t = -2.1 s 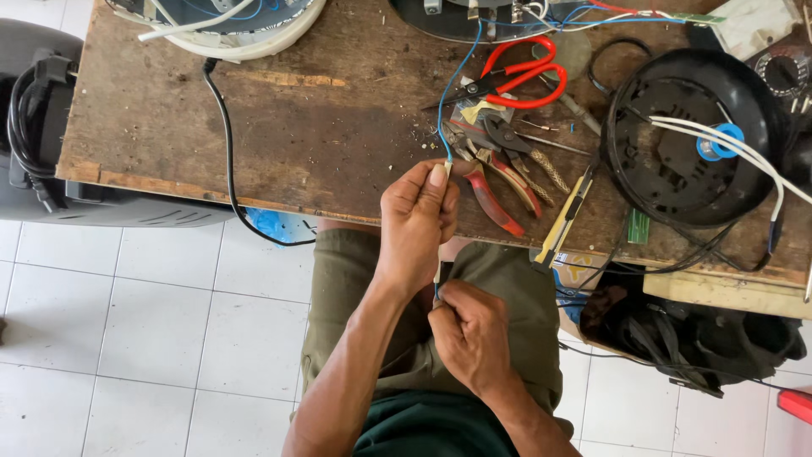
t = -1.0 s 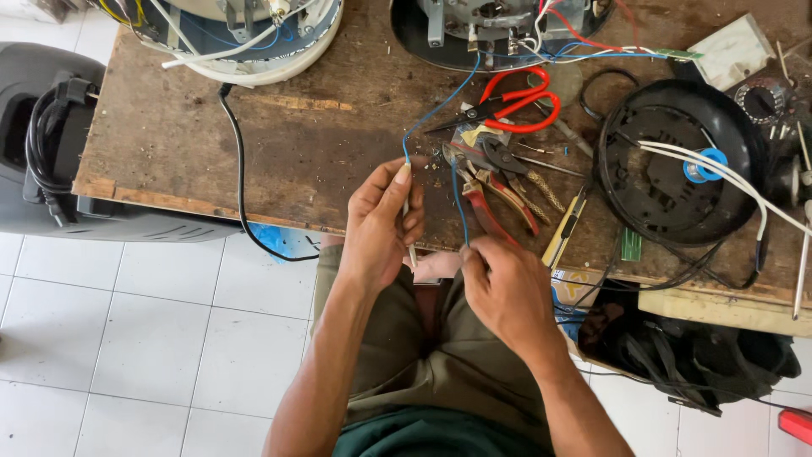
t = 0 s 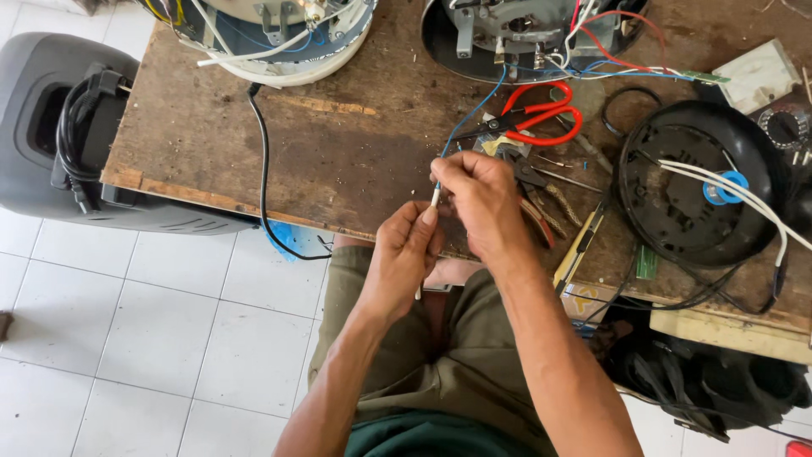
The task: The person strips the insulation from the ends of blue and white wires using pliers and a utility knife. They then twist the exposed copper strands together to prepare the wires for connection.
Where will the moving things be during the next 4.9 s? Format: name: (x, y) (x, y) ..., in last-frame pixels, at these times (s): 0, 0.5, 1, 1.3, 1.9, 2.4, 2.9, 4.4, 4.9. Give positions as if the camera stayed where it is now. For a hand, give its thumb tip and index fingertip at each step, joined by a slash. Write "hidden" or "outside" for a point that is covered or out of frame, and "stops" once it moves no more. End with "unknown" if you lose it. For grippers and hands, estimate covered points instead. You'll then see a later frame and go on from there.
white insulating sleeve: (426, 244) (352, 171) stops
short blue wire: (469, 197) (470, 211) (472, 220) (473, 184) (483, 203) (493, 222) stops
left hand: (431, 210)/(447, 215) (349, 180)/(356, 184) (446, 202)/(440, 192) (434, 198)/(430, 193) (433, 198)/(431, 192) (464, 197)/(461, 191) (471, 199)/(464, 197) (489, 203)/(481, 200) (483, 209)/(476, 205)
right hand: (430, 160)/(429, 174) (449, 137)/(447, 153) (438, 154)/(440, 170) (465, 191)/(482, 183) (457, 156)/(462, 156) (504, 183)/(502, 172) (489, 227)/(492, 222) (497, 221)/(495, 223) (494, 222)/(493, 228)

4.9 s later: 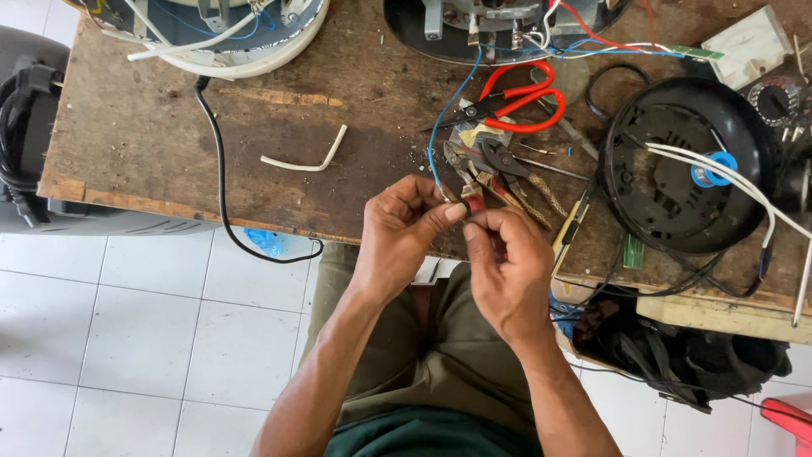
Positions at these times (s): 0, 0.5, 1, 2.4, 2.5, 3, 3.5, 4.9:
short blue wire: (468, 223) (463, 224) (474, 277) (462, 226) (461, 226) (449, 249) (437, 273) (395, 281)
left hand: (460, 206)/(452, 202) (459, 204)/(452, 206) (462, 195)/(455, 200) (463, 198)/(454, 202) (464, 199)/(455, 203) (462, 216)/(465, 208) (422, 223)/(430, 220) (401, 217)/(408, 222)
right hand: (471, 221)/(470, 227) (464, 217)/(467, 217) (467, 227)/(465, 219) (461, 230)/(459, 238) (461, 231)/(457, 238) (454, 218)/(453, 221) (427, 189)/(423, 179) (409, 177)/(407, 182)

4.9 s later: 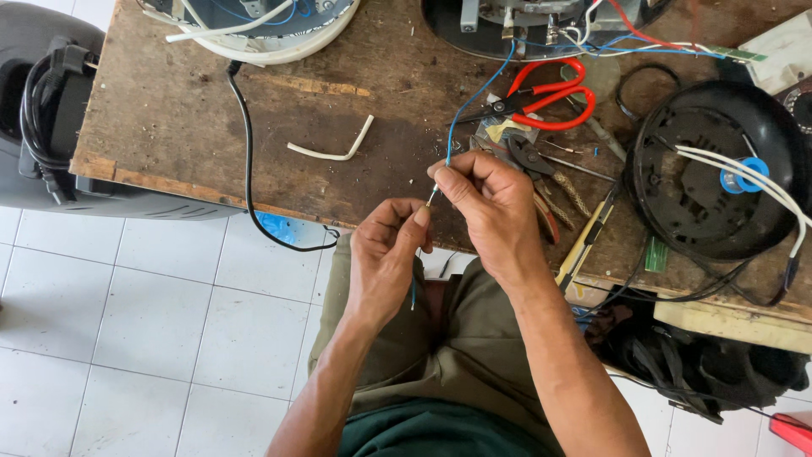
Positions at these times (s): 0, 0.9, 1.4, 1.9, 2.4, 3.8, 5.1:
long blue wire with metal fuse end: (467, 104) (445, 101) (448, 95) (445, 95) (445, 95) (464, 108) (469, 97)
short blue wire: (415, 273) (391, 262) (391, 260) (391, 259) hidden (394, 241) (403, 260)
dark gray pliers with worn handles: (544, 171) (544, 171) (552, 163) (551, 162) (482, 223) (482, 159) (488, 161)
left hand: (424, 209)/(430, 214) (390, 195)/(397, 199) (394, 192)/(402, 193) (392, 191)/(401, 191) (395, 191)/(399, 192) (419, 204)/(427, 200) (430, 204)/(438, 207)
right hand: (435, 168)/(432, 174) (540, 190)/(551, 178) (563, 162)/(564, 155) (539, 165)/(555, 157) (457, 243)/(454, 226) (427, 168)/(437, 183) (436, 175)/(441, 182)

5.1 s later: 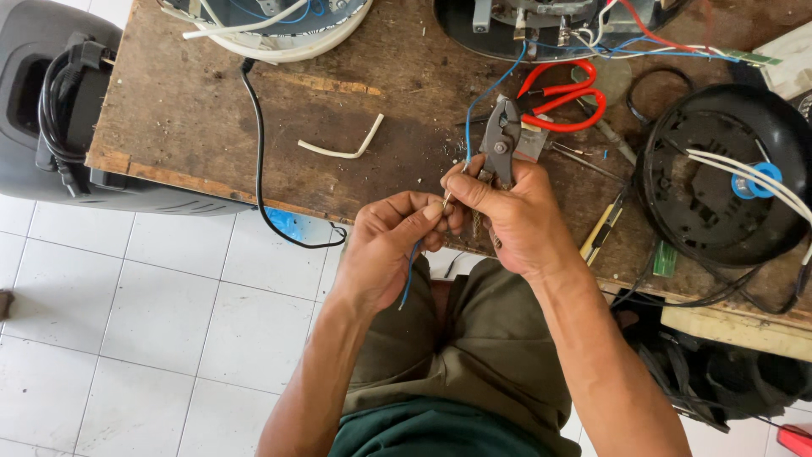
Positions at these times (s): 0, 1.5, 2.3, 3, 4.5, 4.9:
short blue wire: (412, 259) (412, 259) (431, 255) (451, 254) (450, 244) (448, 246)
dark gray pliers with worn handles: (499, 163) (498, 168) (502, 185) (511, 259) (477, 260) (475, 259)
left hand: (440, 204)/(448, 207) (444, 197)/(456, 205) (449, 201)/(454, 208) (457, 202)/(463, 207) stops
right hand: (447, 175)/(451, 182) (447, 180)/(454, 195) (471, 188)/(458, 193) (482, 254)/(490, 262) (453, 262)/(453, 300) (456, 264)/(449, 292)

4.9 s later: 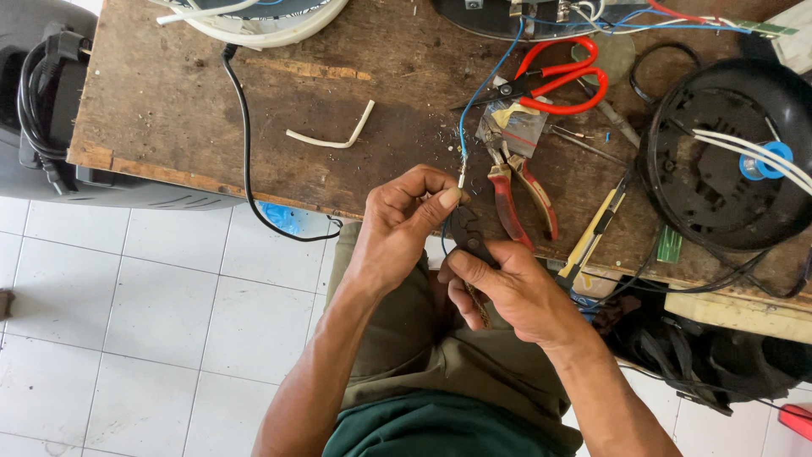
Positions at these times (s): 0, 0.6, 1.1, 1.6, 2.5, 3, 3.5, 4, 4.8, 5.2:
long blue wire with metal fuse end: (478, 91) (487, 97) (478, 92) (475, 89) (485, 90) (489, 97) (470, 98) (455, 96) (471, 96) (474, 97)
short blue wire: (444, 236) (437, 216) (432, 201) (434, 207) (464, 252) (488, 223) (511, 196) (489, 189) (515, 206) (530, 207)
dark gray pliers with worn handles: (473, 249) (474, 234) (488, 221) (494, 250) (526, 271) (538, 272) (601, 224) (596, 157) stops
red-handled cutting pliers: (513, 178) (513, 178) (513, 178) (513, 178) (513, 178) (513, 178) (513, 178) (510, 183) (546, 254) (590, 260)
left hand: (456, 195)/(461, 202) (447, 187)/(454, 197) (435, 205)/(446, 185) (433, 208)/(437, 198) (496, 190)/(500, 201) (505, 191)/(503, 189) (465, 175)/(464, 168) (437, 162)/(433, 156) (473, 164)/(467, 161) (475, 167)/(465, 164)
right hand: (453, 255)/(447, 283) (441, 250)/(461, 274) (462, 247)/(489, 267) (461, 244)/(457, 225) (490, 293)/(479, 270) (512, 274)/(459, 272) (554, 226)/(566, 228) (482, 216)/(516, 190) (517, 275)/(519, 266) (561, 267)/(571, 259)

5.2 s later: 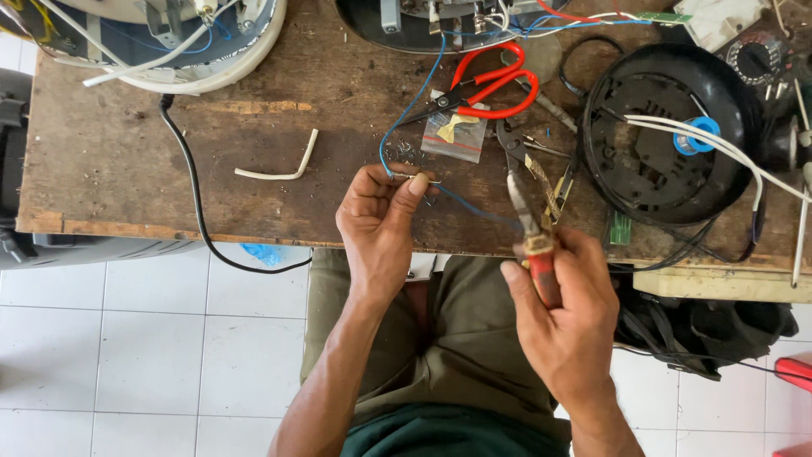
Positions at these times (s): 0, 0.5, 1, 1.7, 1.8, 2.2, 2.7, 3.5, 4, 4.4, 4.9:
long blue wire with metal fuse end: (407, 112) (421, 111) (429, 114) (428, 108) (428, 110) (425, 107) (427, 107) (409, 108) (398, 113) (397, 109) (393, 106)
short blue wire: (478, 209) (411, 283) (415, 299) (405, 316) (408, 317) (408, 307) (409, 325) hidden hidden hidden (330, 248)
dark gray pliers with worn handles: (523, 160) (523, 160) (523, 160) (523, 160) (523, 160) (523, 160) (523, 160) (523, 160) (523, 160) (523, 160) (505, 155)
red-handled cutting pliers: (539, 254) (458, 180) (450, 168) (450, 168) (450, 168) (450, 168) (450, 168) (460, 181) (467, 178) stops
left hand: (420, 178)/(410, 177) (411, 200)/(422, 202) (435, 211)/(443, 217) (422, 228)/(432, 240) (426, 230)/(434, 236) (422, 235)/(433, 241) (420, 244)/(431, 239) (387, 234)/(396, 236) (364, 226)/(372, 226) (355, 224)/(361, 224) (343, 225)/(343, 217)
right hand: (513, 264)/(523, 254) (460, 189)/(473, 172) (423, 189)/(429, 210) (419, 194)/(422, 205) (414, 208)/(420, 210) (423, 200)/(429, 201) (427, 200)/(435, 199) (472, 191)/(478, 174) (498, 191)/(519, 161) (457, 199)/(489, 169) (511, 160)/(526, 147)

